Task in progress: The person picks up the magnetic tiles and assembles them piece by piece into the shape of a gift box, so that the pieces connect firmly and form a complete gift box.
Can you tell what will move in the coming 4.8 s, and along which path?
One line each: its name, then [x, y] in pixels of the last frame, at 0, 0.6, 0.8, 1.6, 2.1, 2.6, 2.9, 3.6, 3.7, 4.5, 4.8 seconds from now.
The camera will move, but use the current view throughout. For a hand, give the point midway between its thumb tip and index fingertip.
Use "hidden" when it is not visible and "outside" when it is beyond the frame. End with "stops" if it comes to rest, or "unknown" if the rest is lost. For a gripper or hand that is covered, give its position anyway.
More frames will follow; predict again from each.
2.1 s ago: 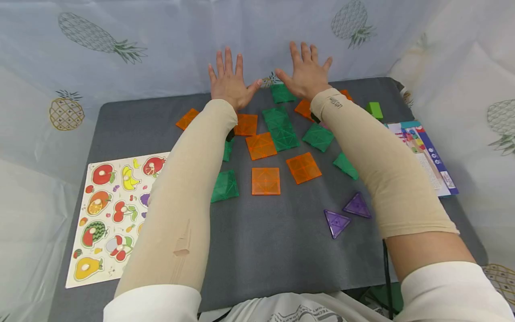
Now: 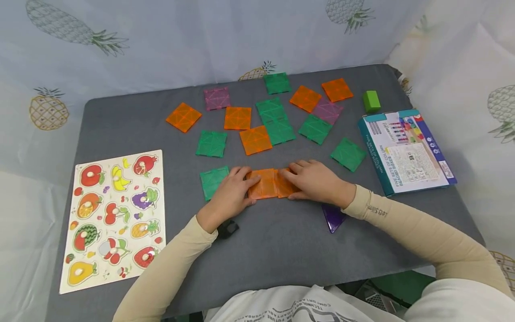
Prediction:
orange square magnetic tile: [256, 140] [258, 140] [258, 140] [255, 156] [258, 156] [260, 159] [261, 161] [260, 160] stops
green square magnetic tile: [280, 131] [278, 133] [277, 131] [281, 137] [282, 147] [283, 157] stops
green square magnetic tile: [214, 182] [214, 182] [214, 182] [214, 182] [214, 182] [214, 182] [214, 182] [214, 182] [214, 182] [224, 174] [229, 170]
green square magnetic tile: [348, 154] [348, 154] [348, 154] [348, 154] [348, 154] [348, 154] [348, 154] [348, 154] [348, 154] [339, 150] [338, 152]
left hand: [259, 190] [262, 145] [261, 145] [254, 163] [260, 170] [261, 174] [261, 175] [257, 173] [251, 171] [224, 183] [227, 177]
right hand: [284, 187] [274, 131] [271, 126] [272, 129] [278, 134] [278, 166] [280, 169] [281, 159] [290, 149] [338, 153] [334, 153]

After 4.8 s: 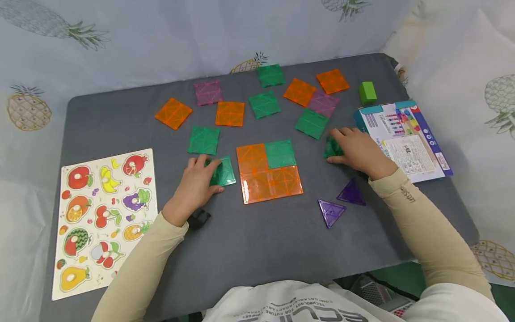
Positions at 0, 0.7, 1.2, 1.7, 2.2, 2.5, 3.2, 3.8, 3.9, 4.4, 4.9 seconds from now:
green square magnetic tile: [221, 173] [226, 166] [226, 166] [225, 167] [228, 168] [224, 168] [223, 166] [217, 161] stops
green square magnetic tile: [335, 148] [308, 152] [303, 153] [302, 155] [296, 155] [292, 155] [289, 153] [301, 148] stops
green square magnetic tile: [204, 140] [204, 140] [204, 140] [204, 140] [204, 140] [204, 140] [204, 140] [202, 130] [202, 130] [203, 129] [211, 180]
green square magnetic tile: [312, 123] [312, 123] [312, 123] [312, 123] [312, 123] [312, 123] [312, 123] [307, 123] [307, 122] [306, 117] [310, 113]
left hand: [221, 176] [226, 167] [226, 167] [227, 167] [237, 164] [235, 164] [235, 162] [209, 133] [209, 133] [211, 131] [224, 184]
right hand: [330, 148] [303, 156] [297, 155] [294, 155] [289, 155] [286, 155] [286, 152] [305, 123] [306, 121] [309, 114] [318, 115]

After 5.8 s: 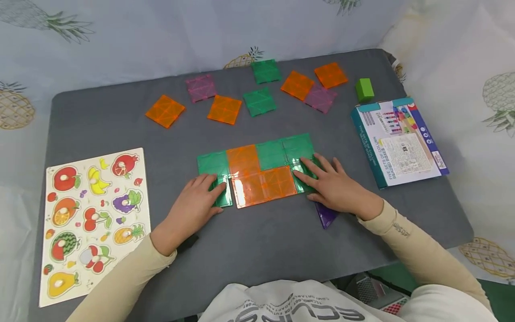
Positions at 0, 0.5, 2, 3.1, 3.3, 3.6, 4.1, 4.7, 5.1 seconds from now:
green square magnetic tile: [219, 193] [220, 195] [214, 181] stops
orange square magnetic tile: [224, 109] [224, 109] [224, 109] [224, 109] [224, 109] [227, 108] [234, 113] [237, 121] [239, 125]
green square magnetic tile: [259, 101] [259, 101] [259, 101] [259, 101] [259, 101] [254, 103] [260, 106] [261, 119] [260, 121]
left hand: [223, 200] [225, 201] [225, 182] [225, 165] [220, 134] [223, 107] [234, 108] [240, 124] [243, 123]
right hand: [302, 184] [298, 179] [294, 171] [288, 154] [272, 126] [253, 101] [259, 103] [257, 121] [255, 123]

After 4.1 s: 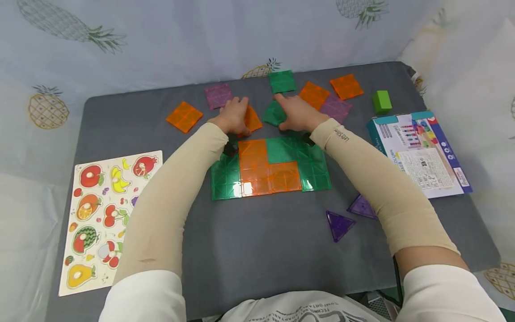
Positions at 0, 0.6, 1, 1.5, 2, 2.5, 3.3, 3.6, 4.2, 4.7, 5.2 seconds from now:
orange square magnetic tile: [249, 120] [253, 128] [255, 132] [251, 128] stops
green square magnetic tile: [275, 114] [276, 126] [275, 128] [278, 125] [278, 125] [278, 125] [278, 125] [278, 125] [278, 125] [278, 125] [272, 127]
orange square magnetic tile: [184, 116] [184, 116] [184, 116] [190, 119] [195, 121] [243, 164] [263, 211] stops
purple square magnetic tile: [336, 108] [336, 108] [336, 108] [329, 107] [329, 110] [332, 110] [288, 210] [286, 212] [295, 206] stops
left hand: [250, 116] [255, 131] [258, 130] unknown
right hand: [275, 111] [271, 128] [269, 130] [323, 104] [324, 106] [326, 101] [282, 212] [277, 212] [280, 188] [279, 137] [259, 121]

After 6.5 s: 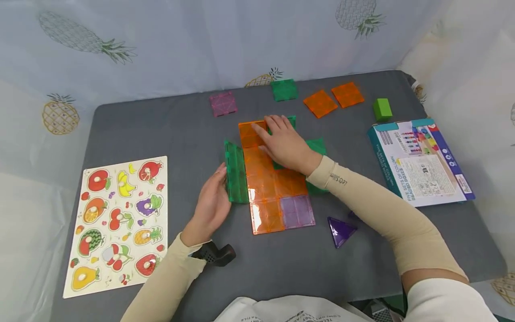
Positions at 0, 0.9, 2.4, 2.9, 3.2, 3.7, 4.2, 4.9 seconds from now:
green square magnetic tile: [234, 158] [239, 155] [242, 151] stops
green square magnetic tile: [317, 146] [317, 146] [310, 146] [306, 140] stops
green square magnetic tile: [237, 187] [245, 187] stops
green square magnetic tile: [316, 187] [316, 187] [318, 177] [312, 169] stops
green square magnetic tile: [286, 123] [288, 134] stops
orange square magnetic tile: [267, 217] [267, 217] [267, 217] [267, 217] [267, 215] [264, 212] [263, 193] [265, 195]
purple square magnetic tile: [298, 212] [298, 212] [298, 212] [298, 212] [299, 206] [305, 195] [302, 193] [298, 190]
left hand: [225, 164] [244, 149] stops
right hand: [256, 135] [264, 157] [305, 152] [282, 224] [272, 236] [271, 222] [275, 191] [319, 111]

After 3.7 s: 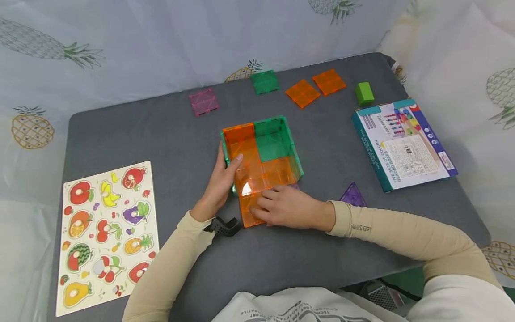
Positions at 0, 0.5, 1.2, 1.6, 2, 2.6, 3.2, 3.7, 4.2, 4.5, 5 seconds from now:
orange square magnetic tile: [253, 209] [250, 190] stops
orange square magnetic tile: [303, 93] [303, 93] [301, 92] [298, 92] [301, 129] [301, 132] [305, 116] [285, 103] [272, 130] stops
purple square magnetic tile: [204, 101] [204, 101] [204, 101] [204, 101] [204, 101] [207, 112] [195, 126] [244, 136] [243, 139] stops
left hand: [230, 145] [230, 143] [227, 146] [216, 136] [203, 107] [208, 111] [200, 123] [246, 136] [245, 139] [243, 137] [230, 119]
right hand: [259, 218] [260, 187] [300, 102] [297, 103] [299, 140] [298, 138] [306, 113] [287, 103] [271, 130] [270, 126] [297, 103]

